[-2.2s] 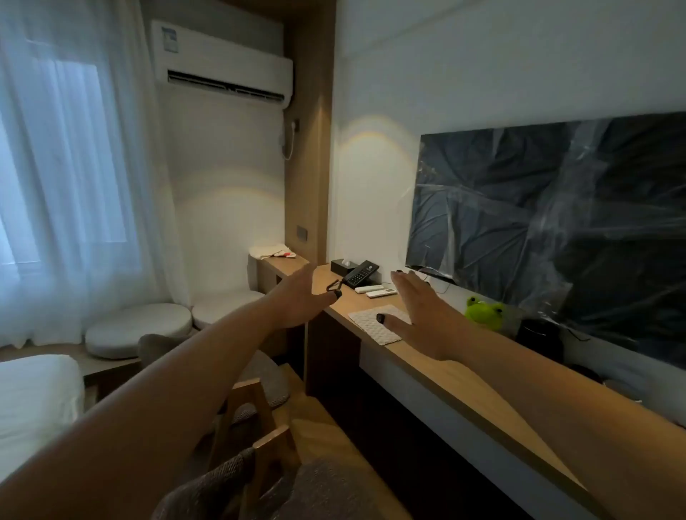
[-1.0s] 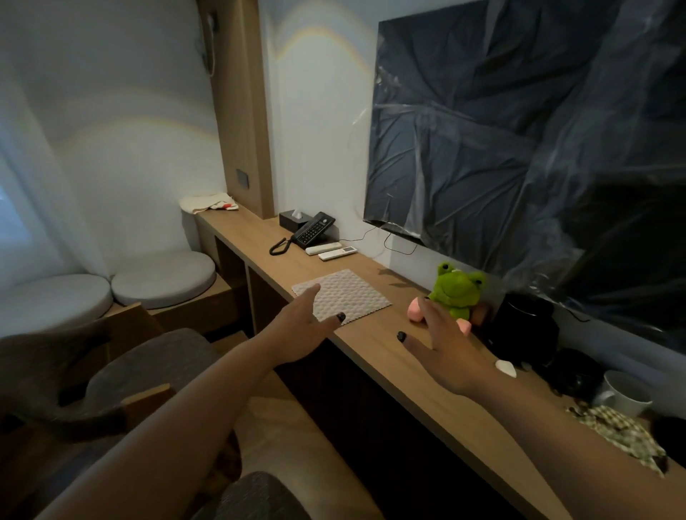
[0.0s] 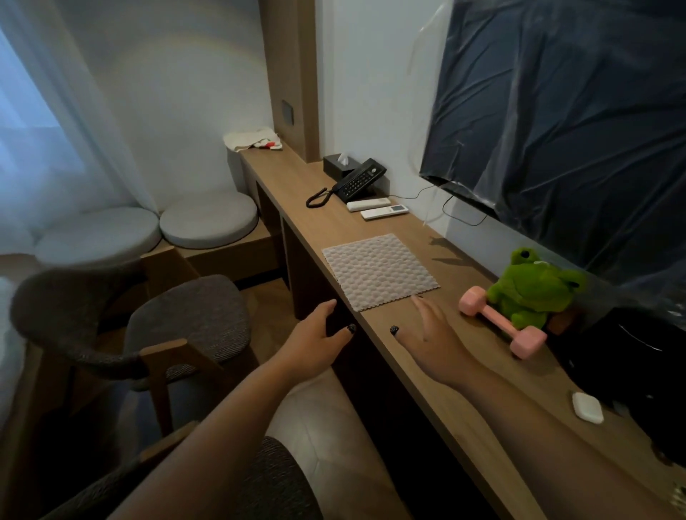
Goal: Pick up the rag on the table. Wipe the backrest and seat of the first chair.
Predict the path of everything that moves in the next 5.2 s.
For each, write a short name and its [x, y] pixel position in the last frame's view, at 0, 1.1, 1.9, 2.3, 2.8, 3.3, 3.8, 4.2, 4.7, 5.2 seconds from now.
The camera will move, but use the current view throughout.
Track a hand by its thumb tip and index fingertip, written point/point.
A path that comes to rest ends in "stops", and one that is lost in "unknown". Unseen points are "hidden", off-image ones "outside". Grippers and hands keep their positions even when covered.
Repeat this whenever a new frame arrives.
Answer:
light grey textured rag: [379, 270] [378, 269] [309, 349] [245, 458] outside outside outside outside outside outside
left hand: [350, 327]/[334, 294] [363, 293]/[358, 295] [250, 343]/[257, 337] [154, 511]/[141, 485] outside outside outside unknown
right hand: [396, 326]/[410, 291] [390, 301]/[393, 284] [302, 322]/[285, 316] [201, 385]/[162, 414] [186, 472]/outside outside outside outside unknown

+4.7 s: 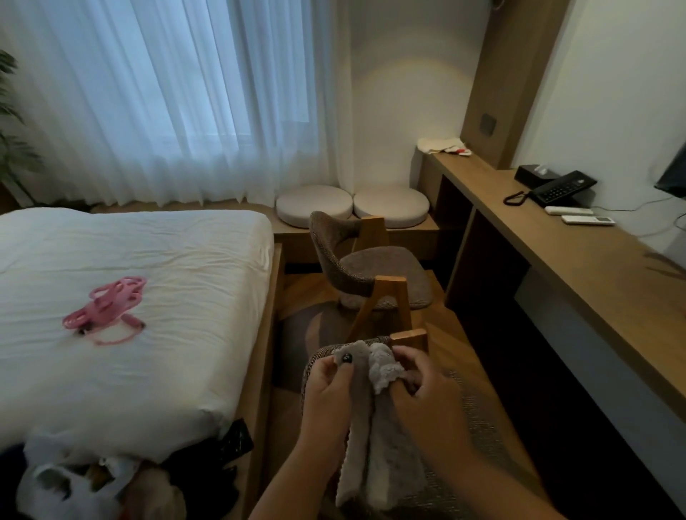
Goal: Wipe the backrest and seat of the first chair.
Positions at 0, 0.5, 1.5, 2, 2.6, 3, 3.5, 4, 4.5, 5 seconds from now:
light grey textured rag: [373, 413] [348, 361] [424, 369] [346, 349] [322, 368] [327, 381] [393, 307] [358, 338] [426, 312] [364, 335]
left hand: [348, 361]/[354, 358] [337, 344]/[356, 339] [367, 319]/[391, 296] [324, 302]/[329, 302] [311, 345]/[324, 348] [281, 345]/[295, 352] [331, 351]/[325, 347] [333, 351]/[327, 345] [334, 351]/[325, 343] [326, 344]/[330, 351]
right hand: [384, 367]/[385, 349] [351, 357]/[350, 366] [428, 361]/[423, 346] [371, 372]/[379, 369] [338, 355]/[335, 358] [339, 372]/[341, 373] [388, 315]/[398, 306] [352, 347]/[349, 337] [424, 324]/[431, 316] [363, 342]/[359, 342]

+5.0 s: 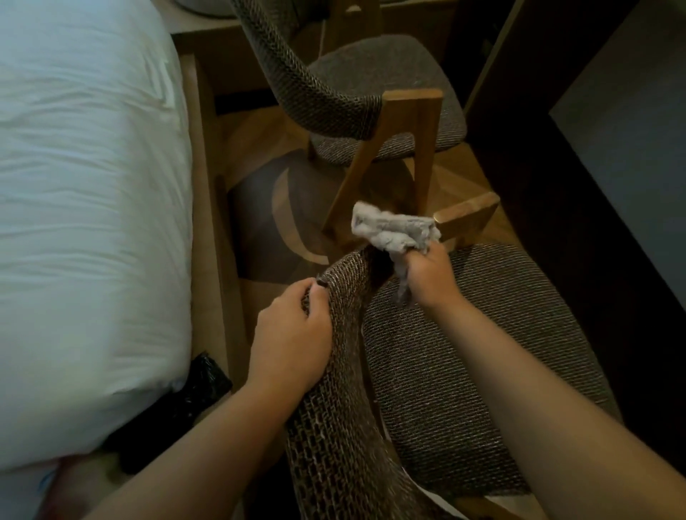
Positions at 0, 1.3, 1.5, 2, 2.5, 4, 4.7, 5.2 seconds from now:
light grey textured rag: [394, 232] [361, 471] [474, 359] [365, 295] [419, 376] [371, 331] [392, 326] [372, 391]
left hand: [320, 279]/[329, 286] [332, 293]/[327, 274] [332, 285]/[323, 265] [335, 289]/[321, 264] [330, 289]/[322, 269] [344, 293]/[340, 255] stops
right hand: [394, 249]/[384, 247] [365, 497]/[362, 464] [512, 352]/[492, 326] [358, 327]/[356, 277] [438, 351]/[416, 338] [357, 351]/[360, 329] [398, 326]/[390, 319] [364, 415]/[359, 415]

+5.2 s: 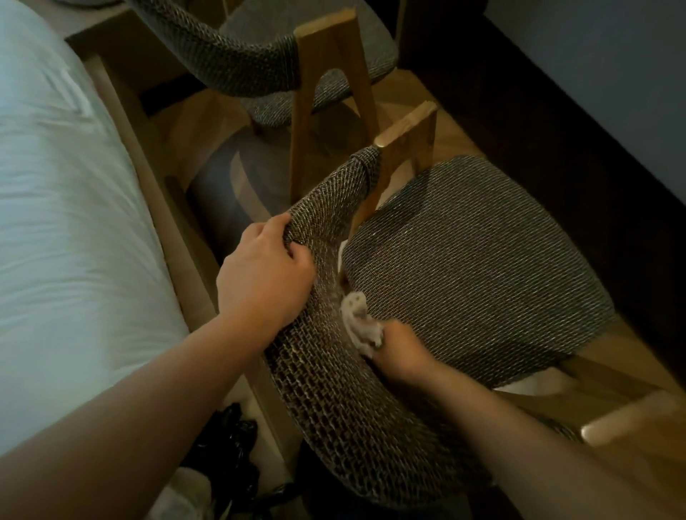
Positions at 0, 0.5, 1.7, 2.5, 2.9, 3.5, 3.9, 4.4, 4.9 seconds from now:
light grey textured rag: [360, 323] [386, 305] [440, 389] [511, 434] [401, 397] [392, 373] [461, 396] [474, 417] [611, 387]
left hand: [297, 232]/[286, 200] [304, 237]/[286, 204] [301, 247]/[252, 211] [327, 340]/[285, 274] [340, 339]/[296, 277] [417, 375]/[407, 368] [421, 369]/[403, 365] [420, 370]/[404, 361] [572, 473]/[519, 397]
right hand: [358, 345]/[354, 347] [394, 304]/[386, 309] [472, 408]/[434, 398] [553, 461]/[505, 441] [424, 431]/[380, 395] [402, 397]/[385, 387] [475, 404]/[476, 401] [492, 503]/[459, 450] [649, 454]/[606, 392]

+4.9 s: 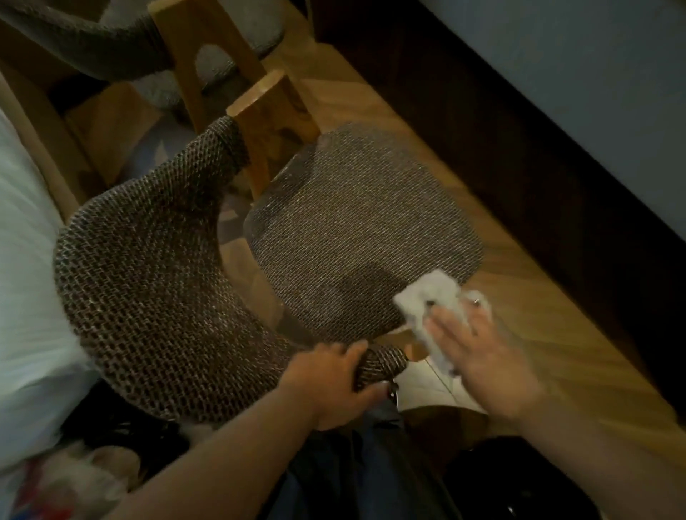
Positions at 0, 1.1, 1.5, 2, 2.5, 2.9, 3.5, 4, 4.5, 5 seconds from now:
light grey textured rag: [437, 311] [433, 301] [361, 300] [427, 301] [433, 295] [342, 332] [209, 347] [23, 246] [135, 164] [204, 110]
left hand: [386, 384]/[363, 331] [358, 380]/[342, 338] [355, 384]/[340, 336] [354, 383]/[339, 339] [361, 385]/[342, 344] [278, 411]/[275, 333] [127, 331]/[61, 273] [63, 307]/[45, 278] [116, 173]/[138, 189] [214, 150]/[203, 148]
right hand: [463, 362]/[433, 316] [442, 304]/[446, 306] [377, 306]/[373, 312] [447, 305]/[438, 319] [460, 317]/[416, 319] [334, 352]/[312, 331] [211, 363]/[195, 344] [53, 270]/[7, 245] [154, 181]/[136, 162] [227, 133]/[197, 96]

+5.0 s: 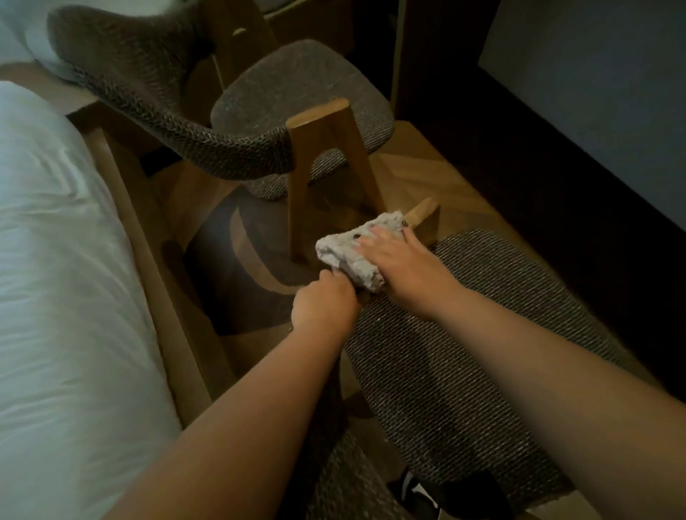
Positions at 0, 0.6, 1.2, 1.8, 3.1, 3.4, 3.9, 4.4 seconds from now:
light grey textured rag: [357, 249] [507, 228] [458, 263] [482, 267] [380, 400] [467, 338] [520, 304] [422, 369]
left hand: [356, 286]/[338, 278] [425, 229]/[419, 212] [429, 228]/[418, 218] [429, 227]/[418, 220] [429, 229]/[415, 228] [429, 230]/[415, 230] [432, 231]/[416, 226] [431, 230]/[419, 223]
right hand: [380, 276]/[352, 234] [528, 231]/[518, 214] [448, 288]/[440, 248] [465, 292]/[474, 262] [360, 416]/[351, 415] [475, 353]/[467, 341] [499, 327]/[500, 297] [434, 372]/[421, 375]

